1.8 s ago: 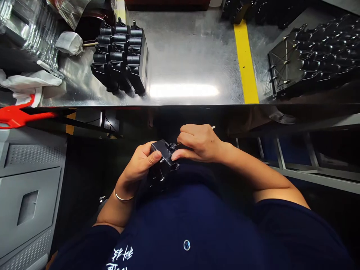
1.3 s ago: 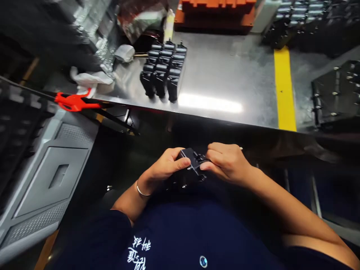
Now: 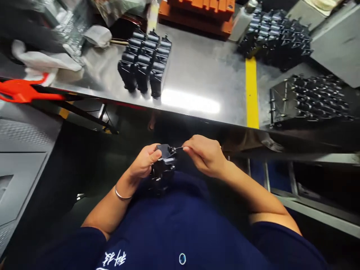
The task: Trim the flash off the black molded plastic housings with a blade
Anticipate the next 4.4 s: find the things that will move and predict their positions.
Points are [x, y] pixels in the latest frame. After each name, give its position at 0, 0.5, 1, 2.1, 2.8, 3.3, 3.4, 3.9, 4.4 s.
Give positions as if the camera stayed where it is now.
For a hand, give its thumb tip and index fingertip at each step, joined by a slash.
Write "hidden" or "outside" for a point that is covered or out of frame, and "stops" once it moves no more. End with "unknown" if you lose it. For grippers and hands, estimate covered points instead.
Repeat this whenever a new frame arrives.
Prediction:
black molded plastic housing: [163, 167] [165, 165] [167, 168] [169, 171] [170, 172] [171, 172] [171, 172] [171, 171] [162, 152]
slim metal trimming knife: [182, 148] [197, 150] [187, 160] [188, 163] [190, 165] [198, 162] [198, 163] [194, 176] [197, 159]
left hand: [163, 150]/[165, 154] [165, 147]/[166, 153] [168, 151]/[168, 157] [170, 157]/[170, 161] [171, 159]/[171, 162] [172, 161]/[171, 163] [172, 161]/[172, 163] [171, 161]/[171, 162] [160, 150]/[159, 151]
right hand: [185, 149]/[183, 152] [182, 150]/[184, 152] [183, 160]/[182, 163] [186, 166]/[190, 172] [187, 167]/[192, 175] [188, 166]/[190, 171] [188, 168]/[191, 173] [184, 186]/[182, 171] [180, 167]/[188, 160]

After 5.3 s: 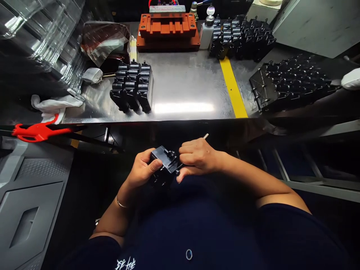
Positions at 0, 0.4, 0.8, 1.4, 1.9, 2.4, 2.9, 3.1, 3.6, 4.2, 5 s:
black molded plastic housing: [164, 165] [154, 132] [155, 130] [148, 132] [179, 90] [153, 82] stops
black molded plastic housing: [262, 88] [262, 88] [262, 88] [262, 88] [262, 88] [262, 88] [263, 86] [223, 97] [186, 123] [185, 125] [183, 125]
slim metal trimming knife: [192, 149] [187, 142] [181, 135] [178, 142] [184, 107] [190, 77] [198, 88] [201, 92] [208, 103] [216, 105] [216, 110]
left hand: [162, 158]/[162, 159] [153, 140]/[156, 137] [151, 137]/[154, 131] [136, 133]/[140, 131] [157, 138]/[160, 137] unknown
right hand: [175, 181]/[189, 164] [172, 139]/[171, 123] [169, 143]/[167, 134] [165, 151]/[161, 136] [183, 93]/[188, 88] [184, 73]/[181, 82] [272, 94]/[275, 90] [232, 102]/[234, 104] [203, 100]/[201, 104] [198, 101]/[203, 107] [197, 111]/[204, 116]

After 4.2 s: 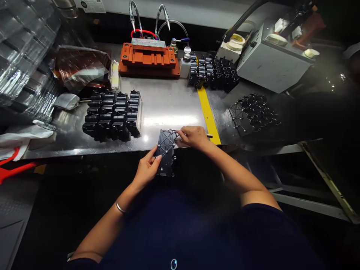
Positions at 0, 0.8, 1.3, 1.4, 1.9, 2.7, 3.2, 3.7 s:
black molded plastic housing: [166, 152] [165, 152] [164, 152] [164, 152] [164, 152] [165, 152] [163, 153] [129, 168]
slim metal trimming knife: [193, 134] [193, 141] [193, 140] [193, 143] [194, 143] [191, 152] [181, 155] [169, 160]
left hand: [162, 157]/[159, 147] [160, 156]/[156, 146] [160, 156]/[155, 145] [160, 156]/[155, 145] [160, 156]/[156, 146] [160, 156]/[156, 146] [126, 162]/[112, 148] [138, 174]/[129, 166]
right hand: [177, 131]/[183, 134] [176, 142]/[183, 144] [175, 142]/[183, 145] [175, 142]/[183, 146] [177, 141]/[183, 146] [177, 146]/[181, 154] [176, 151]/[179, 146] [167, 163]/[163, 161]

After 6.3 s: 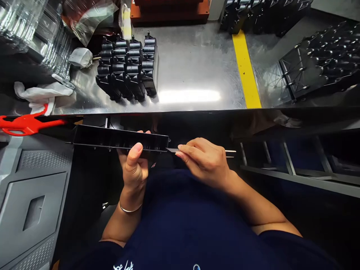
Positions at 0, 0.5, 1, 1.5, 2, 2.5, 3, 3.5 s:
black molded plastic housing: hidden hidden hidden [123, 144] [147, 143] [155, 161] [162, 168] [154, 163]
slim metal trimming knife: [200, 152] [202, 154] [193, 157] [196, 142] [191, 164] [196, 138] [192, 128] [182, 142]
right hand: [180, 153]/[179, 150] [181, 154]/[179, 152] [178, 158]/[177, 158] [182, 141]/[181, 142] [177, 173]/[177, 172] [183, 141]/[183, 143] [177, 130]/[178, 132] [165, 149]/[175, 141]

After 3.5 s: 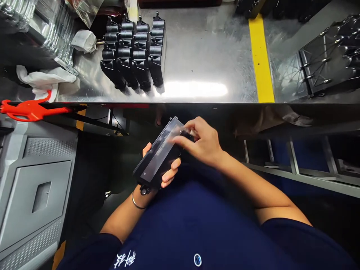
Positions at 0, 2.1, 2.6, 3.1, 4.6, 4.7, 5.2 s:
black molded plastic housing: [160, 154] [161, 181] [166, 171] [170, 163] [176, 155] [177, 155] [171, 151]
slim metal trimming knife: [190, 133] [224, 139] [221, 135] [192, 128] [212, 144] [214, 144] [204, 143]
left hand: [151, 141]/[175, 154] [156, 171]/[176, 171] unknown
right hand: [173, 140]/[182, 133] [209, 154]/[209, 154] [203, 150]/[203, 148] [191, 128]/[189, 134] [190, 163]/[206, 154] [190, 162]/[206, 153] [199, 143]/[201, 150]

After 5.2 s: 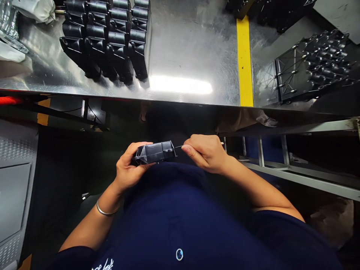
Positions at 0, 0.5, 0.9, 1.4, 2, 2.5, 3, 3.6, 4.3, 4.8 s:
black molded plastic housing: [155, 154] [162, 163] [160, 166] [158, 163] [157, 157] [157, 130] [148, 143] [144, 146] stops
slim metal trimming knife: [188, 147] [186, 159] [194, 149] [193, 148] [195, 160] [191, 134] [176, 133] [175, 141] [180, 163] [181, 156]
left hand: [155, 160]/[148, 145] [155, 171]/[159, 161] [155, 169]/[160, 158] [155, 167]/[160, 156] [156, 165]/[159, 147] [146, 140]/[141, 130] [147, 142]/[148, 139] [145, 144]/[147, 142] [146, 162]/[150, 147] [148, 154]/[153, 143]
right hand: [184, 148]/[186, 153] [182, 165]/[197, 166] [177, 188]/[185, 159] [172, 180]/[187, 158] [187, 182]/[193, 163] [175, 135]/[175, 135] [179, 135]/[171, 129] [178, 143]/[180, 145] [172, 192]/[182, 171] [169, 175]/[183, 162]

